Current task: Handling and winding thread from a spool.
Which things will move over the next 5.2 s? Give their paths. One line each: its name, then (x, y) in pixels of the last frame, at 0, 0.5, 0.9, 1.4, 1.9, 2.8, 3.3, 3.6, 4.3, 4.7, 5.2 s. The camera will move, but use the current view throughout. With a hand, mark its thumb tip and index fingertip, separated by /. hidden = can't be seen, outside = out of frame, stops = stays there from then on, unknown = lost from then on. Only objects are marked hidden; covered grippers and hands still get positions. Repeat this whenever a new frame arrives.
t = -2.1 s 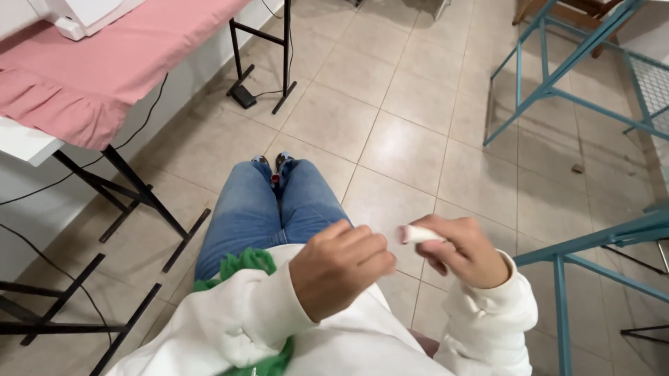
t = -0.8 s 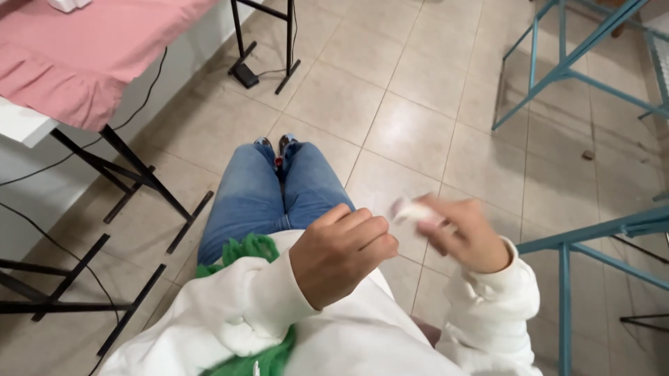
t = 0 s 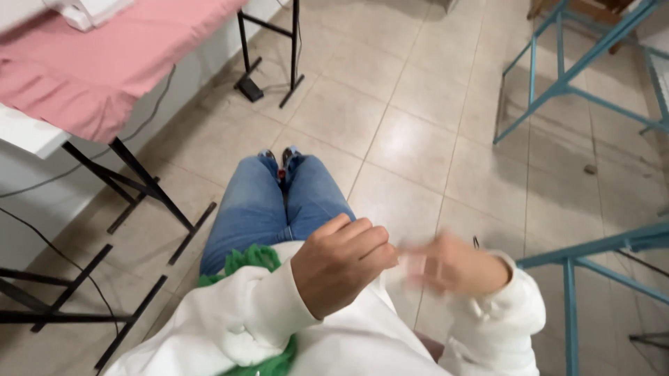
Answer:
white thread spool with pink core: (406, 266) (406, 266) (429, 273) (421, 286) (411, 308) (432, 240) (438, 247) (419, 220) (429, 263) (396, 273) (399, 273)
right hand: (409, 260)/(396, 260) (411, 265)/(396, 261) (422, 275)/(408, 278) (420, 277)/(401, 267) (412, 283)/(397, 275) (416, 265)/(398, 259) (420, 263)/(401, 263) (415, 260)/(398, 252) (414, 272)/(397, 270) (399, 256)/(386, 250) (407, 260)/(392, 259)

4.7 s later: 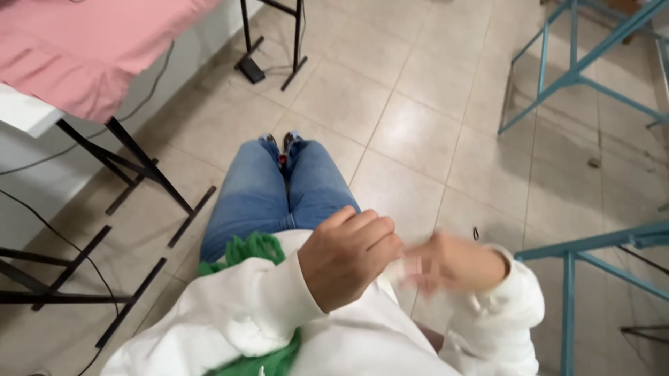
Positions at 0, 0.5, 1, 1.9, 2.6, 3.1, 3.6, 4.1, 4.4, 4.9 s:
white thread spool with pink core: (403, 268) (407, 268) (411, 230) (407, 306) (410, 221) (432, 206) (438, 231) (431, 231) (403, 207) (423, 244)
left hand: (394, 256)/(390, 252) (391, 257)/(391, 256) (398, 263)/(393, 258) (396, 262)/(393, 258) (390, 261)/(389, 257) (392, 261)/(390, 258) (384, 265)/(394, 262) (378, 254)/(387, 248) (379, 247)/(381, 246) (380, 247)/(384, 243)
right hand: (407, 252)/(393, 245) (416, 256)/(400, 254) (417, 246)/(405, 246) (407, 283)/(402, 282) (416, 238)/(414, 243) (429, 252)/(414, 248) (420, 254)/(402, 251) (424, 246)/(405, 252) (405, 219)/(394, 209) (415, 246)/(399, 242)

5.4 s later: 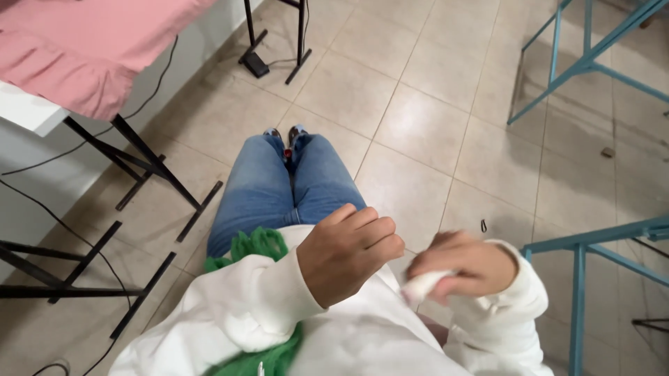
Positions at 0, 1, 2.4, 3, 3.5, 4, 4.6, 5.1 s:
white thread spool with pink core: (424, 285) (402, 292) (434, 227) (411, 228) (411, 218) (421, 208) (407, 230) (421, 210)
left hand: (381, 254)/(392, 249) (386, 256)/(395, 251) (384, 264)/(395, 258) (394, 258)/(396, 253) (381, 257)/(390, 250) (387, 257)/(393, 254) stops
right hand: (421, 269)/(407, 261) (417, 270)/(400, 261) (417, 248)/(405, 251) (413, 240)/(403, 233) (416, 241)/(407, 240) (417, 238)/(403, 235) (417, 242)/(407, 234) (421, 239)/(407, 238)

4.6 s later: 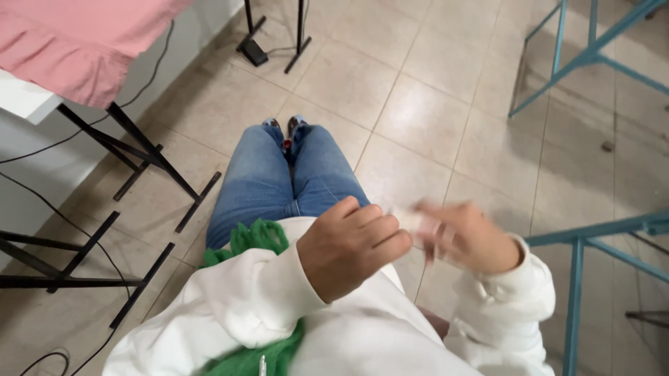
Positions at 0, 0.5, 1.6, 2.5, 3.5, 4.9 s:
white thread spool with pink core: (411, 220) (426, 201) (433, 215) (431, 191) (429, 278) (450, 260)
left hand: (388, 249)/(399, 242) (390, 252)/(394, 247) (399, 257)/(404, 250) (389, 255)/(398, 247) stops
right hand: (421, 233)/(410, 225) (426, 230)/(410, 228) (438, 230)/(425, 240) (430, 222)/(417, 211) (435, 273)/(421, 266) (446, 262)/(430, 267)

